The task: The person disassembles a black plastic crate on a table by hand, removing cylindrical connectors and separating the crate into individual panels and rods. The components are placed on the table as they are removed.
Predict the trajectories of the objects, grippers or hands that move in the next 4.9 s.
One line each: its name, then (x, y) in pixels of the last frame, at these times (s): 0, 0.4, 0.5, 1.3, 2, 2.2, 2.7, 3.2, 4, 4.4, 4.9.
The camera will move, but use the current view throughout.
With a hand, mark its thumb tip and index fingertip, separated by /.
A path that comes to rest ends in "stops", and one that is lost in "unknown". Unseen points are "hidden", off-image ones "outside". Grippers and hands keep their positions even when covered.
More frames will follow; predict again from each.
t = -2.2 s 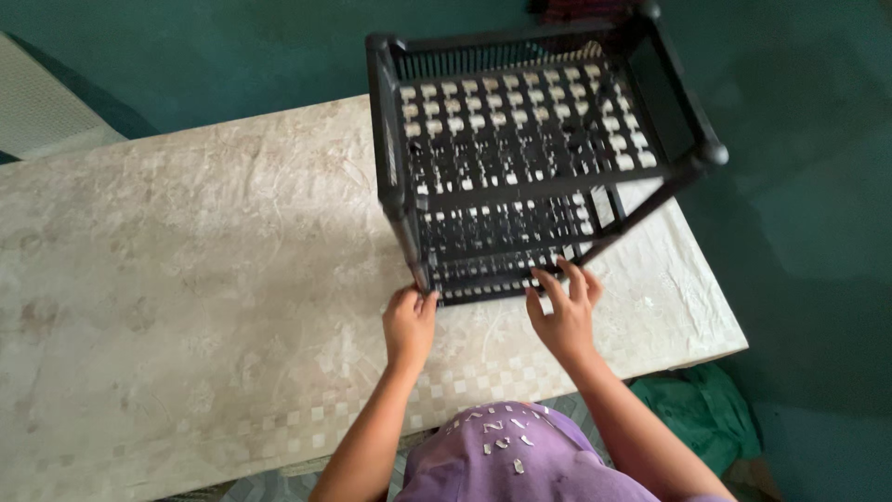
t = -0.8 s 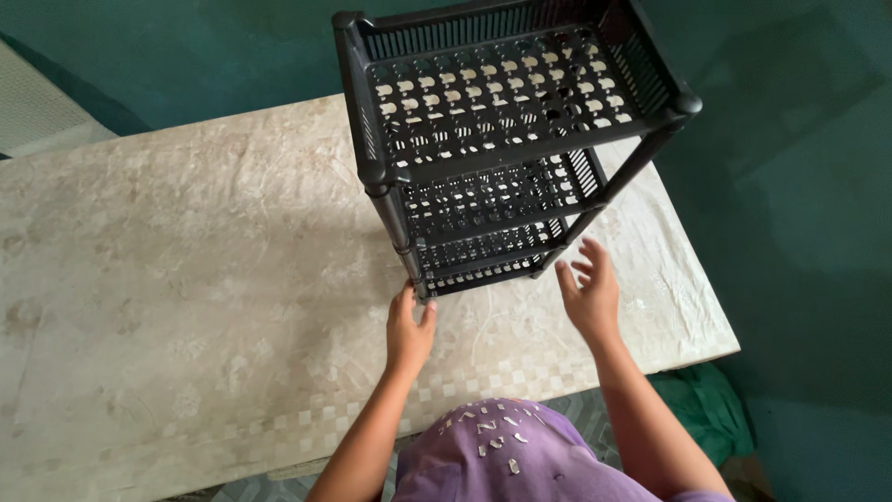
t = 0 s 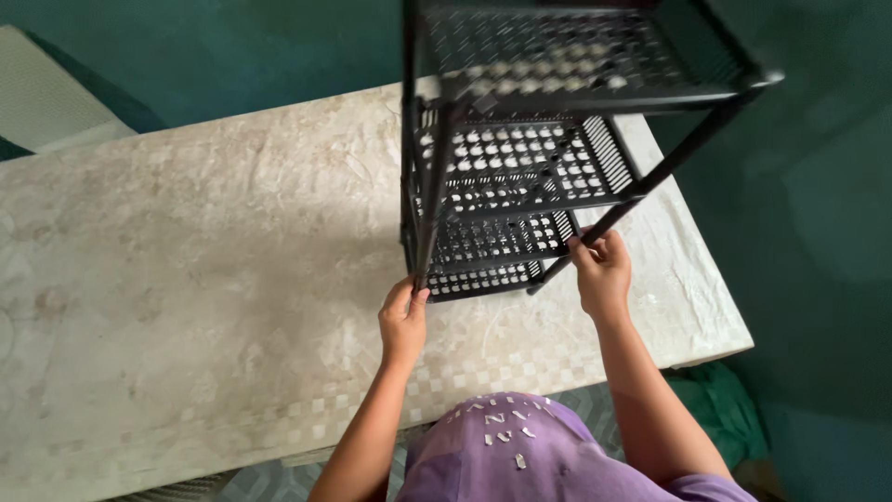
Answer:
black plastic tiered rack: (523, 160) (580, 198) (578, 220) (549, 260) (579, 258) (580, 260) (555, 277) (546, 283) (575, 268) stops
short black cylindrical connector: hidden (398, 334) (398, 334) (398, 334) (398, 334) (409, 365) (333, 393) (326, 383) (384, 380) (389, 381) (390, 385)
left hand: (425, 288)/(418, 276) (447, 293)/(443, 276) (465, 303)/(464, 283) (477, 319)/(481, 300) (411, 334)/(393, 312) (407, 344)/(390, 321) (390, 360)/(384, 347) (394, 364)/(386, 343) (418, 373)/(404, 342) (425, 371)/(414, 347) (421, 375)/(417, 353)
right hand: (573, 241)/(582, 235) (575, 283)/(581, 277) (559, 302)/(564, 300) (521, 347)/(527, 324) (504, 333)/(498, 307) (478, 352)/(457, 320) (416, 368)/(405, 343) (415, 363)/(404, 342) (443, 364)/(433, 339) (442, 365)/(437, 345) (445, 363)/(445, 348)

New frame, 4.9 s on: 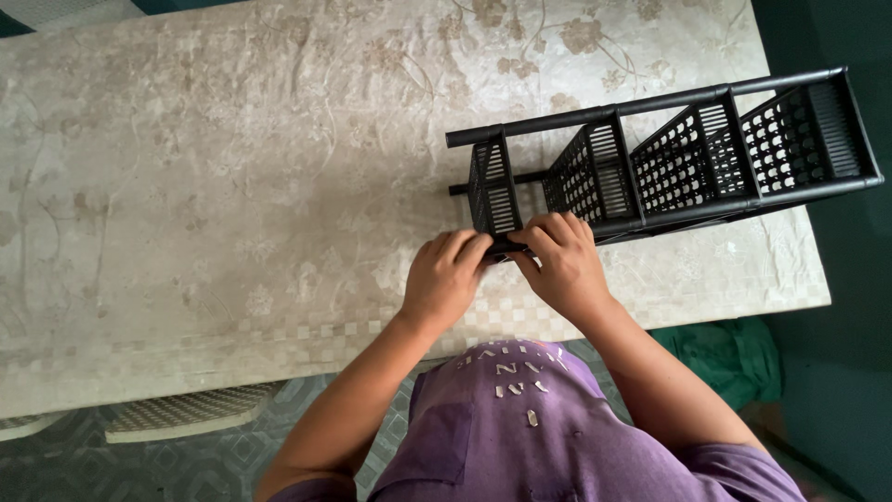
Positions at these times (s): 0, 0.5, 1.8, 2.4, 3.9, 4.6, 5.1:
black plastic tiered rack: (662, 167) (662, 169) (582, 214) (582, 214) (665, 161) (654, 198) (628, 195)
short black cylindrical connector: (486, 248) (483, 251) (312, 289) (266, 296) (275, 273) stops
short black cylindrical connector: (460, 138) (460, 138) (460, 138) (460, 138) (481, 126) (486, 168) (471, 260)
left hand: (484, 264)/(484, 240) (487, 259)/(487, 239) (326, 295)/(314, 290) (282, 299)/(274, 291) (488, 133)/(484, 113) (488, 181)/(483, 161) (464, 267)/(467, 252)
right hand: (512, 253)/(515, 237) (512, 256)/(515, 240) (384, 331)/(371, 307) (305, 324)/(297, 296) (534, 121)/(524, 105) (548, 171)/(532, 151) (520, 261)/(509, 249)

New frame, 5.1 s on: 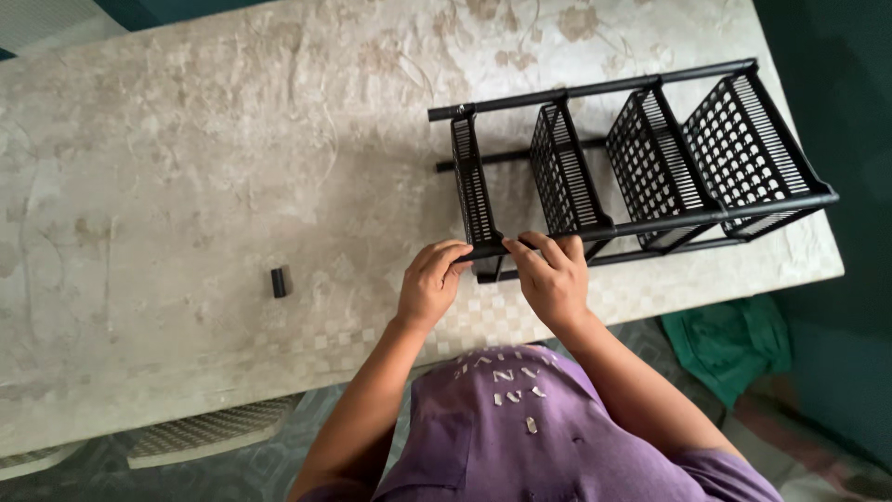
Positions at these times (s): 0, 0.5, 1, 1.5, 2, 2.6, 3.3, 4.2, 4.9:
black plastic tiered rack: (627, 174) (620, 181) (622, 181) (622, 179) (622, 178) (620, 177) (618, 177) (620, 210) (620, 210)
short black cylindrical connector: (470, 254) (473, 278) (471, 279) (475, 278) (474, 279) (471, 280) (419, 278) (286, 309) (286, 276)
left hand: (465, 260)/(466, 246) (468, 286)/(472, 269) (475, 286)/(474, 269) (476, 287)/(472, 269) (476, 284)/(471, 272) (478, 294)/(468, 270) (432, 281)/(422, 267) (324, 297)/(312, 304) (382, 264)/(365, 251)
right hand: (520, 251)/(507, 240) (505, 286)/(499, 266) (496, 283)/(494, 266) (495, 281)/(496, 264) (494, 282)/(495, 265) (494, 283)/(495, 266) (494, 292)/(493, 264) (361, 332)/(345, 323) (428, 267)/(418, 250)

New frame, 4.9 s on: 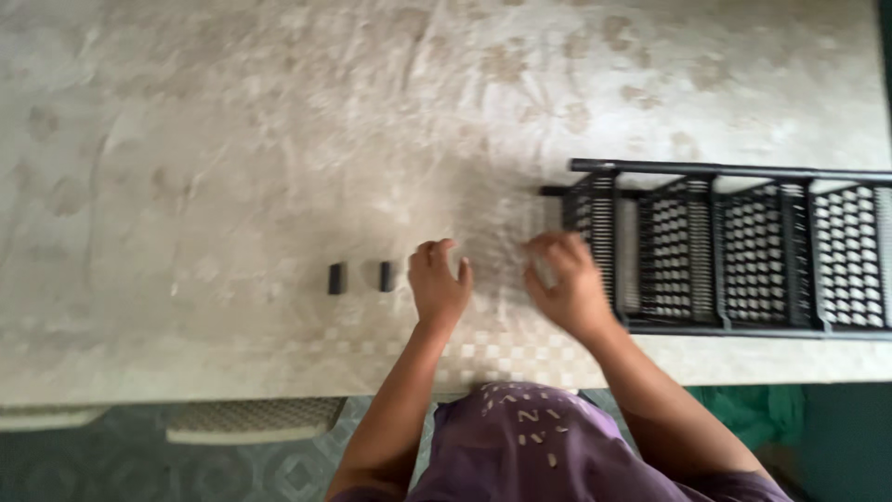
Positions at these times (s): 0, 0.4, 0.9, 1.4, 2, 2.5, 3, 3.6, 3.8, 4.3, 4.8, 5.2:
black plastic tiered rack: (739, 254) (732, 233) (733, 205) (715, 222) (721, 217) (724, 217) (723, 223) (720, 222) (717, 222) (713, 227) (712, 236) (712, 236)
short black cylindrical connector: (581, 165) (581, 165) (581, 165) (581, 165) (555, 254) (565, 257) (571, 258) (571, 257) (565, 259) (540, 262) (429, 279) (356, 277)
left hand: (463, 259)/(450, 243) (588, 191)/(553, 165) (599, 241)/(579, 185) (567, 273)/(543, 222) (540, 266)/(542, 245) (556, 281)/(548, 239) (556, 282)/(556, 244) (552, 267)/(556, 248) (548, 273)/(547, 253) (531, 275)/(525, 256) (436, 285)/(423, 272) (367, 277)/(355, 268)
right hand: (532, 269)/(529, 250) (630, 159)/(627, 131) (662, 189)/(645, 169) (629, 268)/(620, 254) (579, 267)/(584, 242) (579, 266)/(583, 245) (582, 266)/(586, 246) (583, 267)/(586, 245) (582, 268)/(586, 246) (583, 272)/(586, 250) (481, 312)/(471, 293) (401, 309)/(389, 297)

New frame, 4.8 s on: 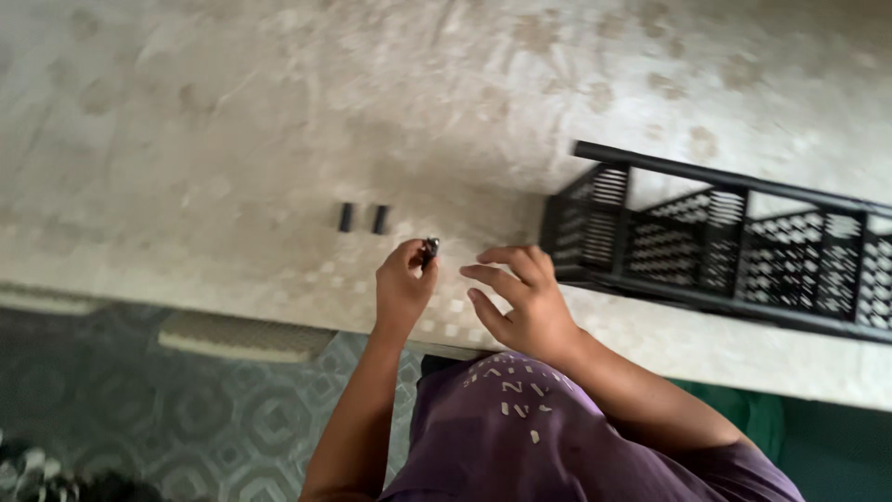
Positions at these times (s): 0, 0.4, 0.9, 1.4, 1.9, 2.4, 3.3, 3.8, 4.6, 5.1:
black plastic tiered rack: (732, 251) (732, 251) (732, 251) (732, 251) (718, 245) (707, 255) (710, 257) (715, 254) (726, 252) (737, 192)
short black cylindrical connector: (429, 251) (363, 238) (369, 229) (368, 202) stops
short black cylindrical connector: (588, 151) (588, 151) (588, 151) (588, 151) (585, 141) (563, 185) (565, 194) (568, 195) (478, 197) (467, 225)
left hand: (436, 259)/(425, 244) (369, 241)/(358, 229) (375, 233)/(368, 223) (523, 228)/(528, 205) (582, 149)/(585, 129) (548, 195)/(553, 178) (556, 199)/(554, 186) (555, 198)/(559, 187) (484, 198)/(477, 187) (474, 226)/(467, 219)
right hand: (476, 292)/(469, 271) (398, 277)/(388, 263) (410, 280)/(402, 268) (588, 220)/(588, 203) (630, 159)/(630, 138) (608, 206)/(611, 178) (584, 209)/(595, 183) (585, 208)/(596, 182) (601, 202)/(596, 172) (589, 134)/(590, 94)

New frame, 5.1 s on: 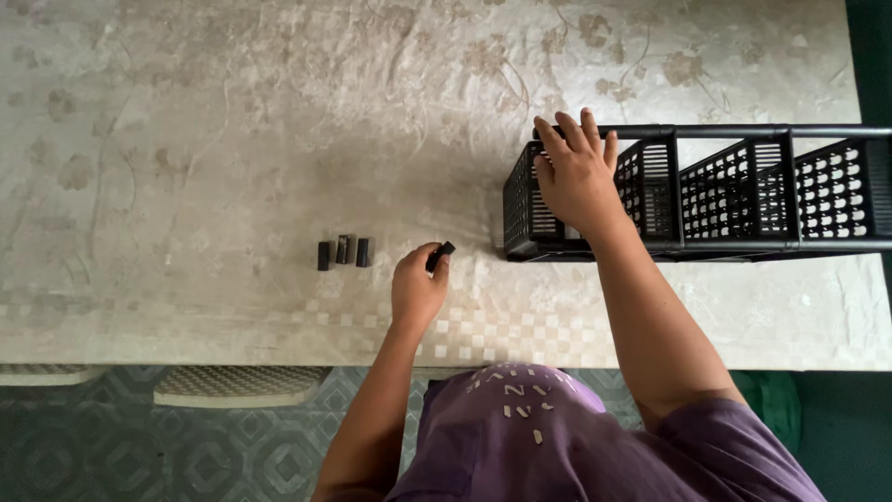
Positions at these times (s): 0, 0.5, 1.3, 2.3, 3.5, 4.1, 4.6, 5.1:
black plastic tiered rack: (704, 195) (661, 227) (661, 227) (712, 207) (703, 208) stops
short black cylindrical connector: (362, 252) (362, 252) (349, 292) (369, 245) stops
short black cylindrical connector: (439, 255) (393, 261) (321, 293) (333, 247) stops
left hand: (446, 256)/(440, 249) (396, 264)/(387, 257) (322, 292)/(310, 286) (518, 268)/(509, 238) (550, 267)/(553, 251) stops
right hand: (542, 159)/(539, 121) (434, 295)/(418, 274) (348, 301)/(332, 287) (583, 244)/(584, 219) (580, 267)/(581, 251) stops

